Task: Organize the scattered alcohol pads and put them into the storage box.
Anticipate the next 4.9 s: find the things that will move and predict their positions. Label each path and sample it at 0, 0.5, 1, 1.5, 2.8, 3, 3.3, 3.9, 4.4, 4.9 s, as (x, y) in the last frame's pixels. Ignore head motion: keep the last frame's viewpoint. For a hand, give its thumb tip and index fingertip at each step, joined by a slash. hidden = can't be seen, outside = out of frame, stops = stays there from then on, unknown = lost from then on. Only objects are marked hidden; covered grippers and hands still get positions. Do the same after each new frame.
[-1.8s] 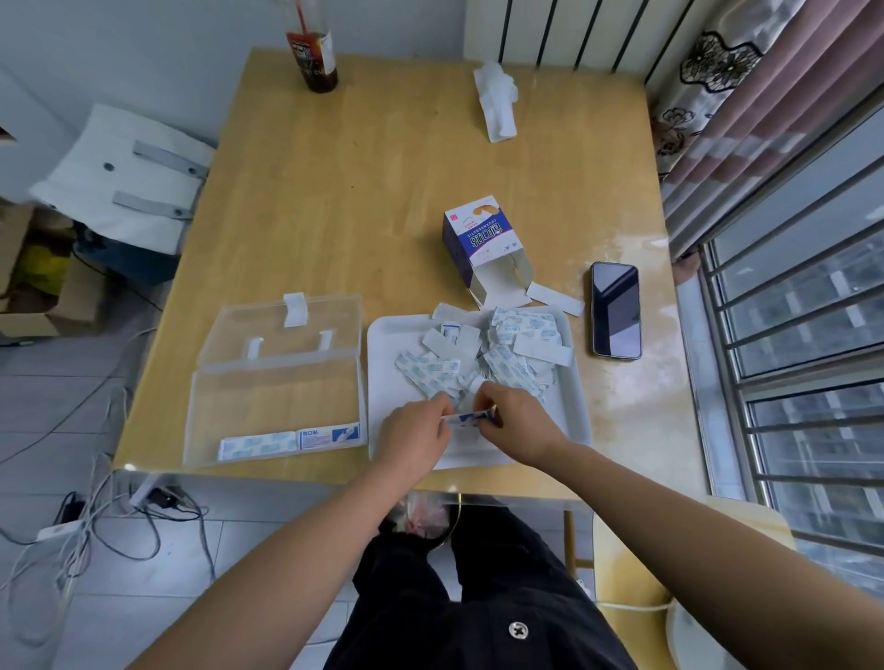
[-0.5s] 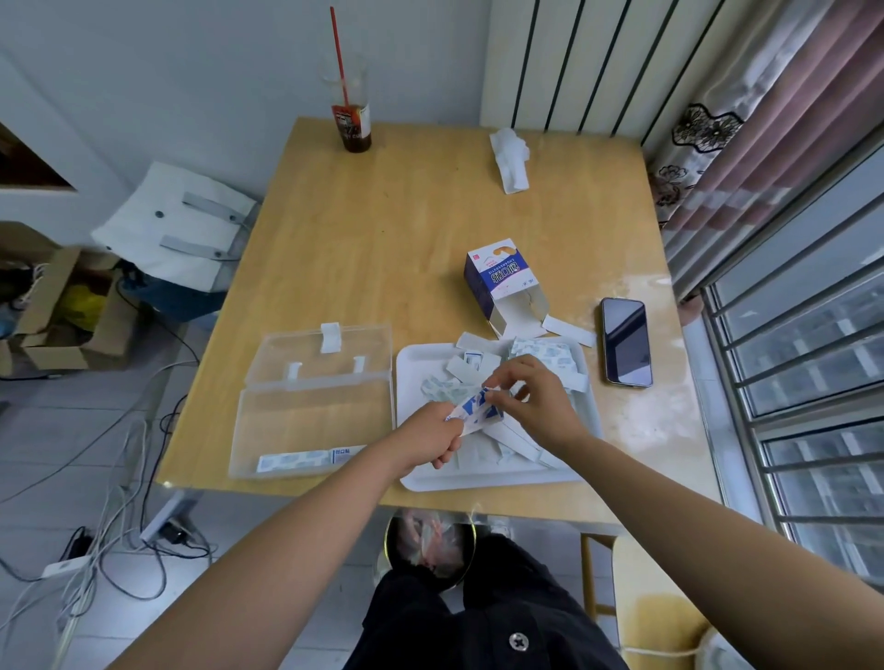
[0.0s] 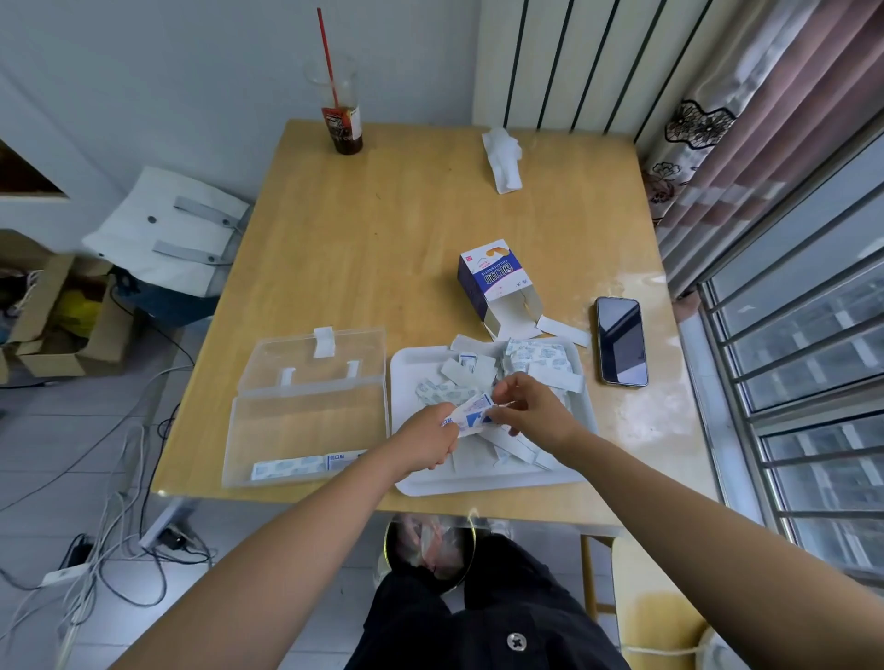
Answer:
stack of blue-and-white pads: (470, 413) (467, 417) (421, 399) (327, 424) (352, 453) stops
stack of pale patterned pads: hidden hidden hidden hidden hidden hidden hidden (521, 377) (520, 367) (485, 395)
left hand: (449, 424)/(467, 419) (459, 420)/(467, 429) (399, 399)/(407, 410) (300, 417)/(316, 406) (294, 417)/(308, 416) (365, 383)/(380, 385) (466, 390)/(479, 390) (485, 395)/(484, 381) (472, 370)/(480, 371) (487, 385)/(479, 385)
right hand: (488, 412)/(495, 397) (473, 396)/(478, 418) (444, 392)/(434, 404) (359, 410)/(344, 412) (331, 397)/(319, 403) (438, 370)/(422, 376) (558, 376)/(547, 355) (533, 375)/(541, 353) (546, 350)/(549, 351) (515, 370)/(517, 365)

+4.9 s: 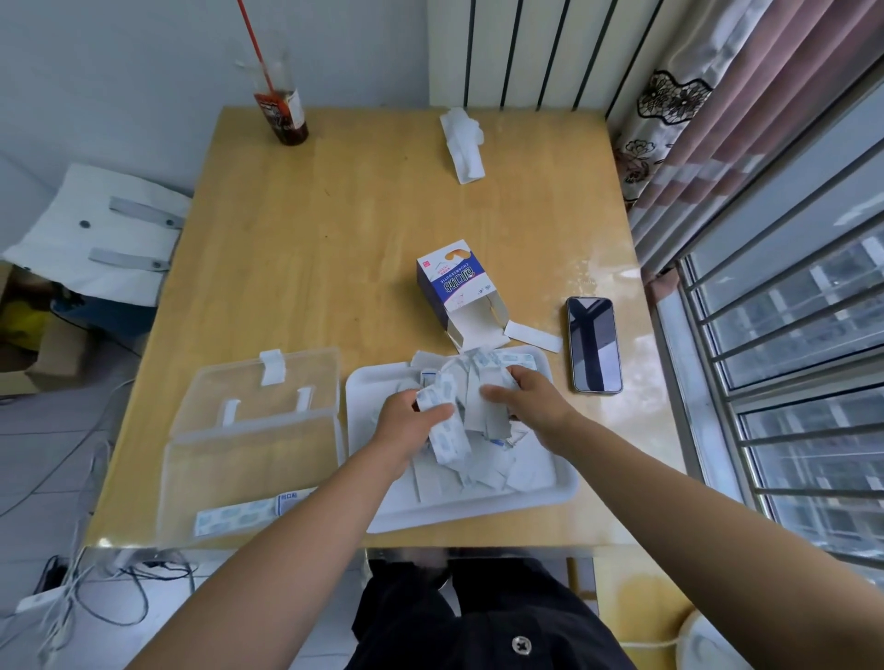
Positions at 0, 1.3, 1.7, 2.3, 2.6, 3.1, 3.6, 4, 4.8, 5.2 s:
stack of pale patterned pads: (449, 417) (445, 423) (437, 428) (441, 426) (419, 426) (418, 431) (442, 422) (455, 438) (465, 465) (462, 454)
left hand: (449, 408)/(443, 405) (438, 414)/(456, 419) (432, 411)/(455, 418) (436, 395)/(457, 407) (413, 416)/(431, 415) (415, 417)/(429, 419) (431, 381)/(463, 392) (442, 429)/(452, 419) (442, 469)/(445, 450) (452, 444)/(448, 457)
right hand: (479, 389)/(483, 380) (465, 401)/(482, 408) (442, 413)/(451, 401) (441, 404)/(458, 412) (481, 392)/(480, 383) (478, 395)/(493, 393) (432, 427)/(447, 417) (462, 452)/(476, 449) (484, 474)/(481, 462) (484, 462)/(482, 452)

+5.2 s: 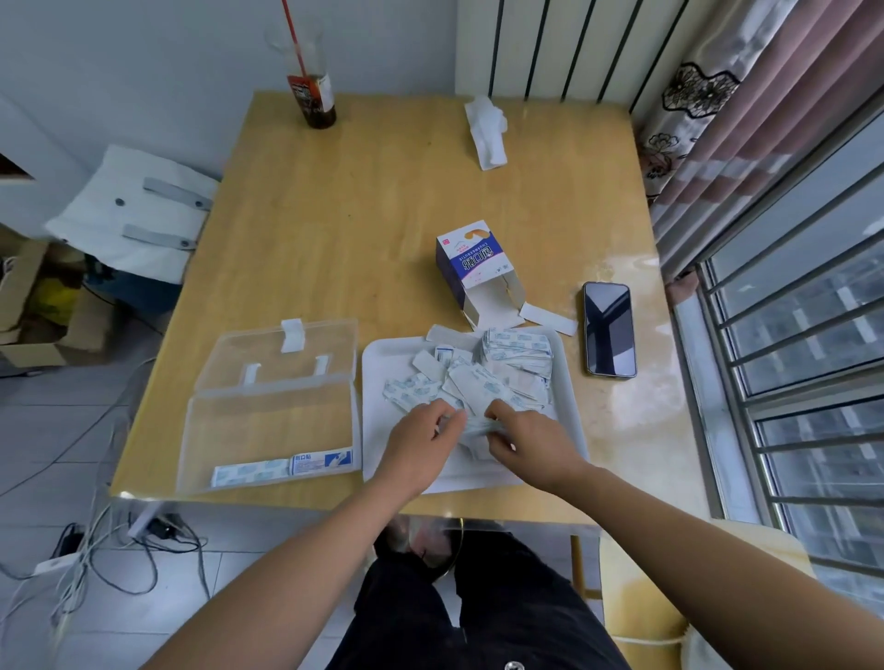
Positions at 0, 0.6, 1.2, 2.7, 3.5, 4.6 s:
stack of pale patterned pads: (472, 426) (388, 392) (297, 402) (255, 451) stops
stack of pale patterned pads: hidden hidden hidden hidden (498, 343) (526, 318)
left hand: (463, 411)/(459, 425) (374, 390)/(378, 396) (270, 391)/(281, 394) (191, 435)/(185, 425) (451, 389)/(465, 367) (466, 351)/(482, 356)
right hand: (494, 432)/(493, 423) (400, 396)/(414, 414) (301, 400)/(297, 400) (253, 430)/(244, 434) (524, 351)/(515, 338) (531, 329)/(535, 341)

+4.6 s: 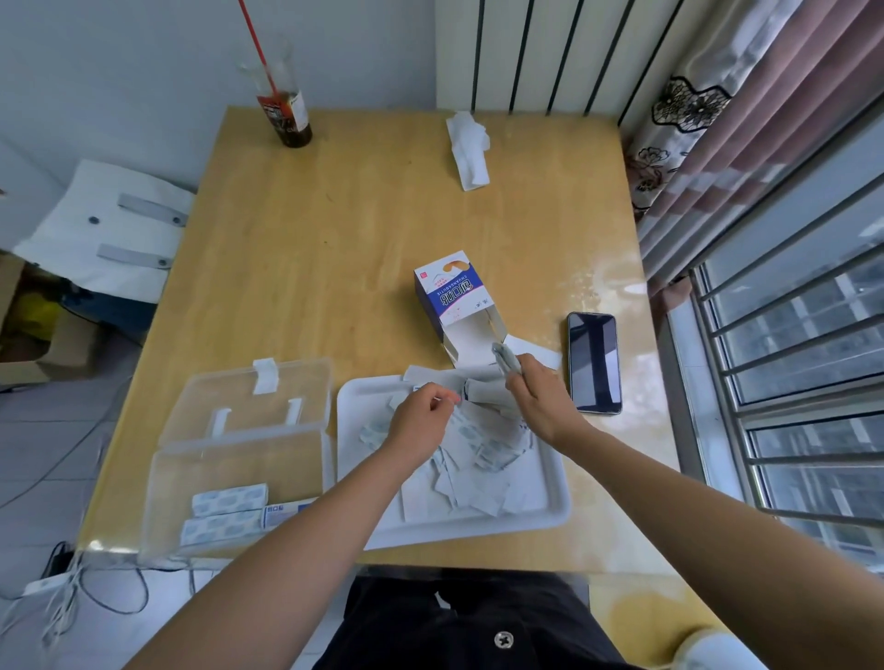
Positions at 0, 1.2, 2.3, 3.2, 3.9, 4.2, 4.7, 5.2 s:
stack of pale patterned pads: (507, 361) (466, 396) (456, 403) (425, 399) (437, 394) (443, 396) stops
single white wrapped pad: (533, 351) (533, 351) (533, 351) (533, 351) (516, 346) (516, 347) (512, 357) (511, 357)
small bunch of blue-printed pads: hidden (442, 419) (412, 439) (390, 420) stops
left hand: (444, 397)/(461, 401) (431, 420)/(450, 410) (399, 437)/(406, 428) (427, 394)/(443, 389) (442, 396)/(463, 390) (447, 396)/(468, 392) stops
right hand: (511, 373)/(515, 385) (464, 411)/(462, 419) (464, 417)/(448, 417) (459, 395)/(454, 372) (513, 357)/(518, 346) (522, 350)/(528, 338) (509, 364)/(532, 351) (513, 365)/(515, 342)

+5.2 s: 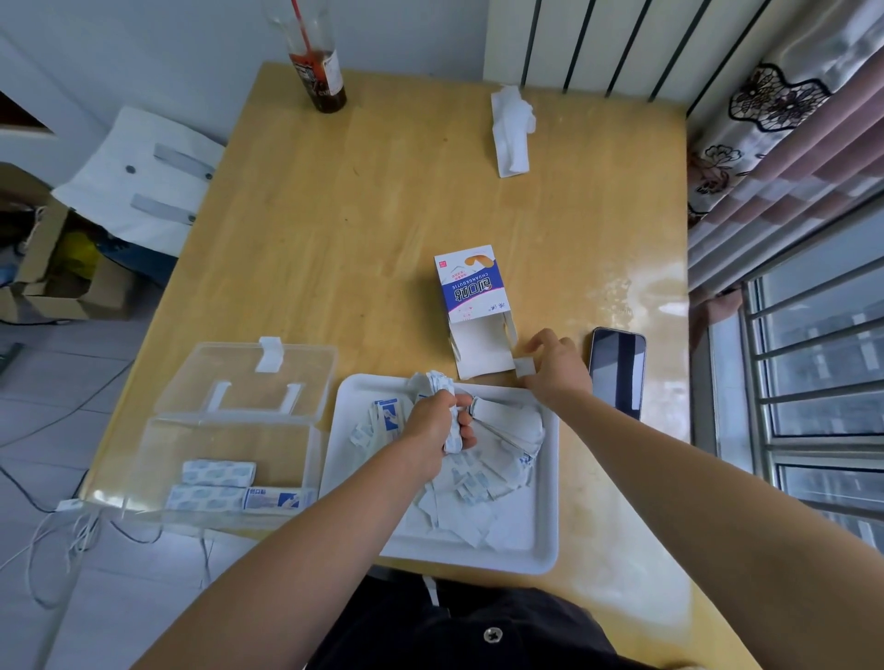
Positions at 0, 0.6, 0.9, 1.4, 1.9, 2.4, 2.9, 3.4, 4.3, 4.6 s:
stack of pale patterned pads: (445, 405) (438, 411) (438, 416) (433, 437) (438, 508) (443, 511) (437, 490) (400, 470) (426, 507) (426, 503)
single white wrapped pad: (525, 366) (485, 394) (443, 408) hidden hidden hidden hidden hidden hidden hidden
left hand: (451, 405)/(469, 406) (441, 409)/(460, 413) (450, 417)/(476, 413) (433, 426)/(460, 429) (404, 511)/(412, 506) (417, 519)/(427, 498) (429, 484)/(437, 476) (382, 469)/(392, 461) (400, 515)/(403, 500) (387, 505)/(397, 500)
right hand: (525, 376)/(532, 351) (499, 390)/(487, 396) (459, 433)/(459, 420) (428, 462)/(438, 469) (457, 526)/(459, 511) (467, 532)/(461, 521) (435, 509)/(445, 514) (391, 482)/(404, 498) (452, 533)/(449, 533) (441, 518)/(443, 522)

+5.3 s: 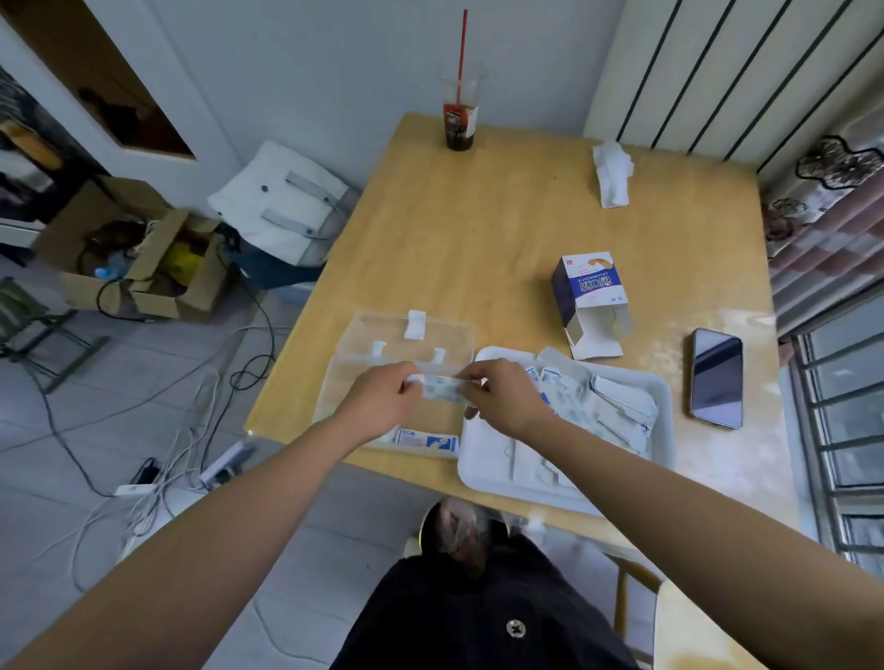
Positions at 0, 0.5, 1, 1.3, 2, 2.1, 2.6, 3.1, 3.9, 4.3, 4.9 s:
stack of pale patterned pads: (439, 387) (378, 409) (367, 419) (384, 420) (362, 416) stops
loose bunch of white pads: hidden hidden hidden hidden hidden hidden (558, 414) (555, 406) (571, 394) (574, 394) (560, 393)
left hand: (416, 381)/(402, 397) (338, 384)/(335, 371) (327, 387)/(335, 377) (355, 402)/(375, 393) (458, 361)/(469, 368) (500, 375)/(515, 381) (534, 422)/(551, 391) (528, 423)/(536, 390) (565, 409)/(565, 405) (538, 387)/(532, 378) (558, 384)/(586, 382)
right hand: (469, 383)/(457, 387) (408, 405)/(399, 403) (385, 413)/(390, 395) (397, 417)/(395, 396) (525, 366)/(515, 371) (577, 383)/(570, 379) (558, 417)/(590, 406) (561, 413)/(585, 420) (580, 404)/(578, 415) (581, 407)/(578, 406) (568, 398)/(580, 398)

